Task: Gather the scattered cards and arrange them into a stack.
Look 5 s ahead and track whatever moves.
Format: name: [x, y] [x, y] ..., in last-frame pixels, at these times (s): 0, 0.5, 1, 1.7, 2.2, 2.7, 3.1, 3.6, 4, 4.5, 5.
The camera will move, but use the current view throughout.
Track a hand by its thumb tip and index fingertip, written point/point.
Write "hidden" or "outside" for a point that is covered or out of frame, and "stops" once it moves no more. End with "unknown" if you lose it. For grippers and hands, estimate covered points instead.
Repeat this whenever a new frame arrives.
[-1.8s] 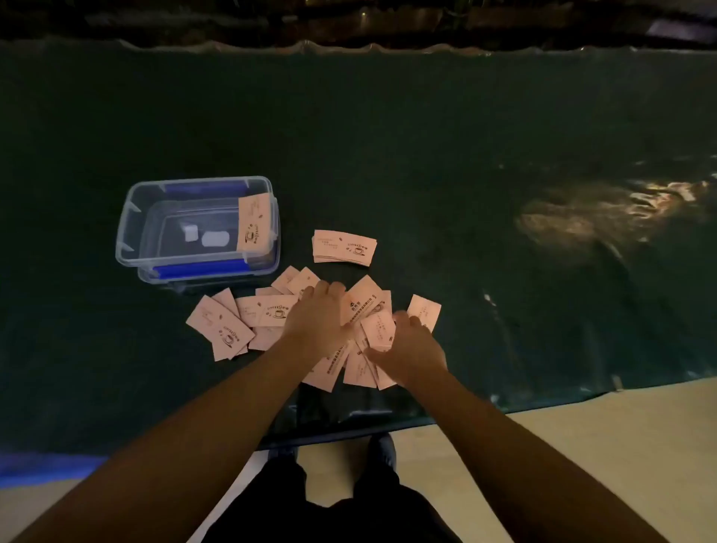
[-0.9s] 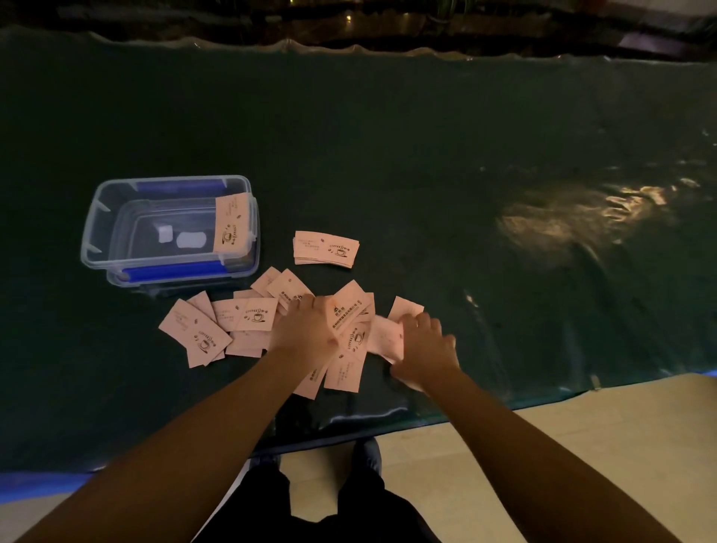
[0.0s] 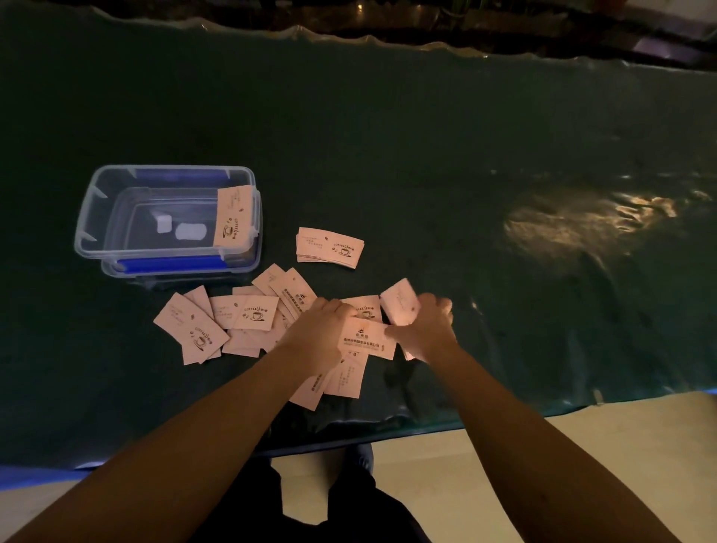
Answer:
bunch of pink printed cards: [401, 307] [351, 321] [365, 312] [382, 314] [351, 348] [365, 348] [367, 331] [321, 294] [302, 294] [299, 296] [283, 305]
left hand: [339, 349]/[353, 307] [335, 357]/[304, 316] [323, 381]/[304, 338] [366, 384]/[334, 341] [352, 384]/[325, 334] [351, 370]/[340, 315] [333, 355]/[325, 314] [259, 336]/[250, 302] [238, 333]/[247, 287] [245, 343]/[271, 308] [255, 351]/[248, 328]
right hand: [388, 333]/[417, 306] [367, 340]/[353, 297] [372, 337]/[379, 294] [390, 341]/[395, 312] [373, 362]/[354, 322] [370, 376]/[369, 328] [360, 359]/[374, 323] [299, 306]/[325, 287] [277, 304]/[321, 277] [275, 290]/[312, 272] [263, 316]/[311, 285]

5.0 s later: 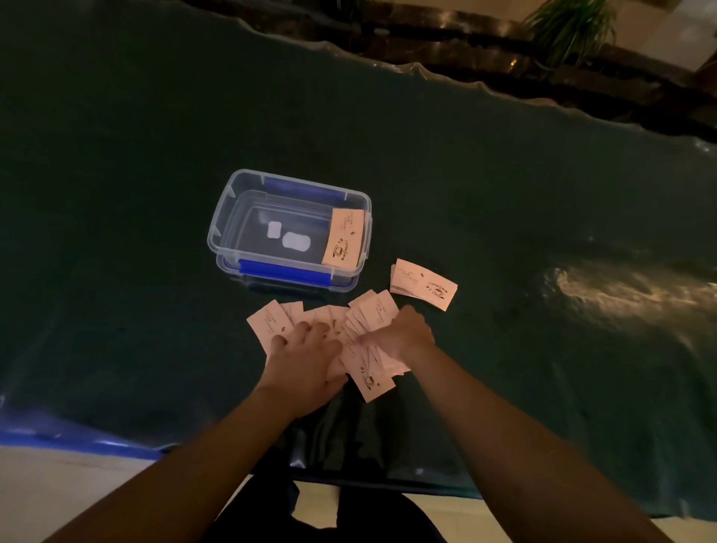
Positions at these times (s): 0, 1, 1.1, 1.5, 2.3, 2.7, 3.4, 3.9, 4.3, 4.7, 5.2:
bunch of pink printed cards: [373, 333] [371, 353] [370, 353] [374, 344] [393, 331] [371, 327] [363, 331] [341, 331] [350, 332] [340, 338] [335, 330]
left hand: [344, 375]/[335, 348] [336, 360]/[332, 345] [339, 355]/[335, 341] [334, 349]/[337, 344] [322, 345]/[322, 327] [345, 317]/[351, 312] [287, 335]/[268, 310] [300, 346]/[263, 314] [302, 342]/[280, 317] [307, 324]/[309, 327] [320, 313]/[311, 322]
right hand: [353, 340]/[397, 316] [356, 363]/[387, 345] [355, 363]/[383, 339] [357, 351]/[379, 324] [376, 326]/[393, 313] [356, 332]/[373, 303] [338, 312]/[373, 321] [320, 316]/[346, 319] [331, 317]/[349, 316] [338, 316]/[342, 320] [335, 320]/[349, 321]

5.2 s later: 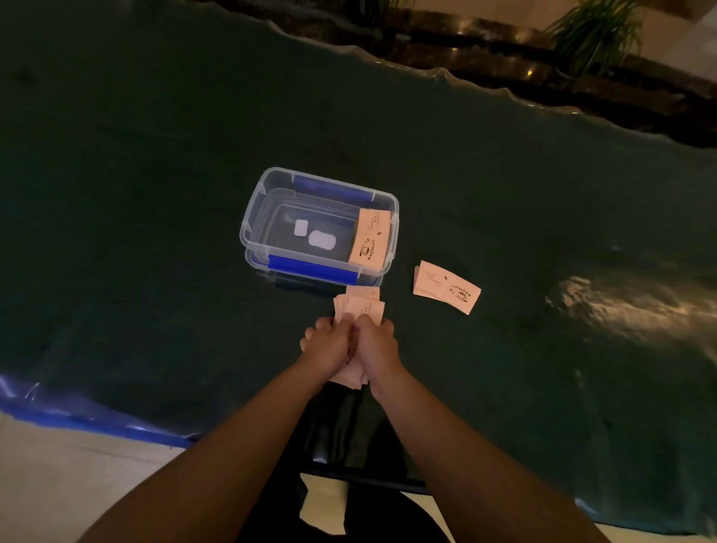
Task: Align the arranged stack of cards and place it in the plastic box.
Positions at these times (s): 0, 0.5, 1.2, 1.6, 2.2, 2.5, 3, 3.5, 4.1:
bunch of pink printed cards: [357, 328] [374, 334] [470, 290] [460, 275] [457, 278] [447, 279] [448, 278] [461, 281] [466, 292]
left hand: [344, 311]/[333, 319] [381, 319]/[364, 321] [469, 283]/[465, 277] [462, 275]/[445, 266] [449, 264]/[436, 267] [440, 264]/[416, 270] [451, 269]/[424, 272] [480, 286]/[460, 273] [474, 328]/[471, 274]
right hand: [359, 318]/[371, 320] [380, 326]/[382, 313] [518, 290]/[497, 288] [481, 285]/[494, 276] [474, 277]/[475, 286] [462, 275]/[466, 292] [466, 276]/[464, 287] [480, 297]/[467, 295] [455, 331]/[467, 276]

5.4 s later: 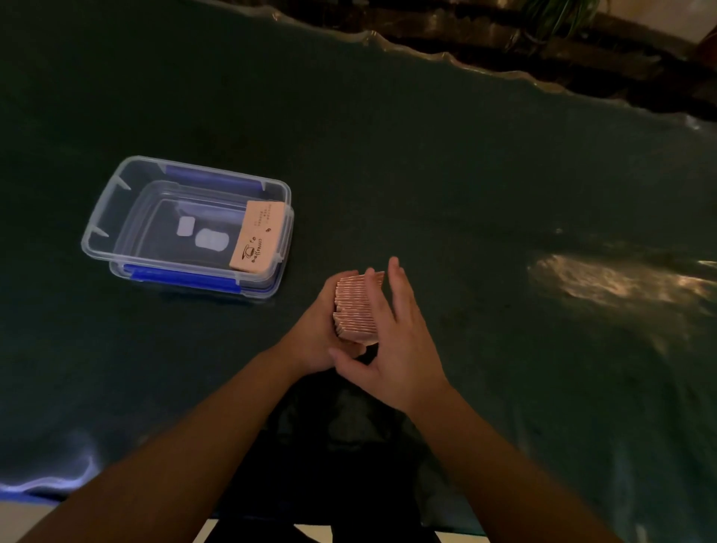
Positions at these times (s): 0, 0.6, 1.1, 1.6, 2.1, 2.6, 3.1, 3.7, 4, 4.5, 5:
left hand: [368, 352]/[356, 273] [370, 341]/[359, 276] [355, 343]/[345, 282] [340, 328]/[334, 272] [343, 350]/[334, 278] [343, 346]/[328, 265] [346, 342]/[335, 261] [340, 344]/[326, 272] [343, 344]/[335, 263] [342, 342]/[327, 274] [341, 356]/[340, 295]
right hand: [332, 350]/[368, 269] [354, 343]/[381, 263] [347, 341]/[357, 284] [358, 344]/[386, 289] [372, 354]/[396, 284] [373, 354]/[405, 277] [371, 346]/[395, 275] [376, 347]/[397, 280] [374, 346]/[397, 278] [372, 346]/[403, 286] [370, 359]/[388, 305]

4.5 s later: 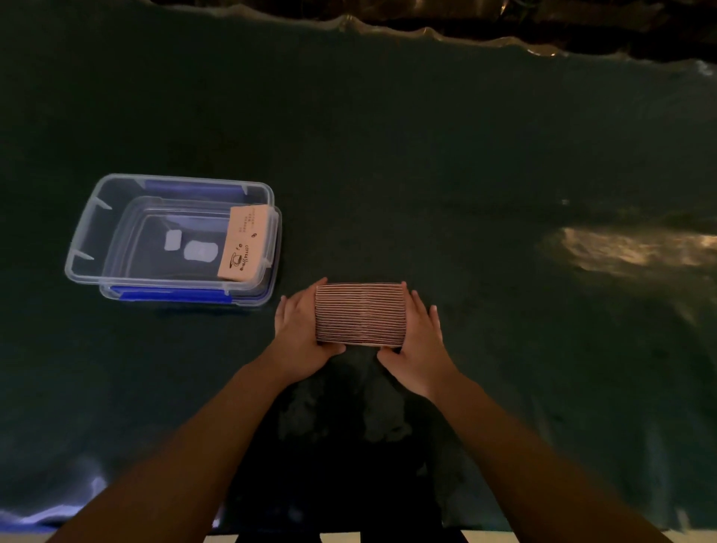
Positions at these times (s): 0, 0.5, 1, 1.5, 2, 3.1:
bunch of pink printed cards: [360, 315] [361, 320] [361, 272] [316, 247] [166, 207] [192, 238]
left hand: [344, 344]/[323, 275] [343, 359]/[337, 295] [342, 291]/[334, 243] [299, 234]/[299, 218] [140, 201]/[163, 195] [190, 209]/[198, 222]
right hand: [376, 344]/[403, 279] [373, 359]/[389, 301] [384, 320]/[380, 267] [310, 249]/[329, 202] [150, 201]/[181, 192] [190, 218]/[194, 232]

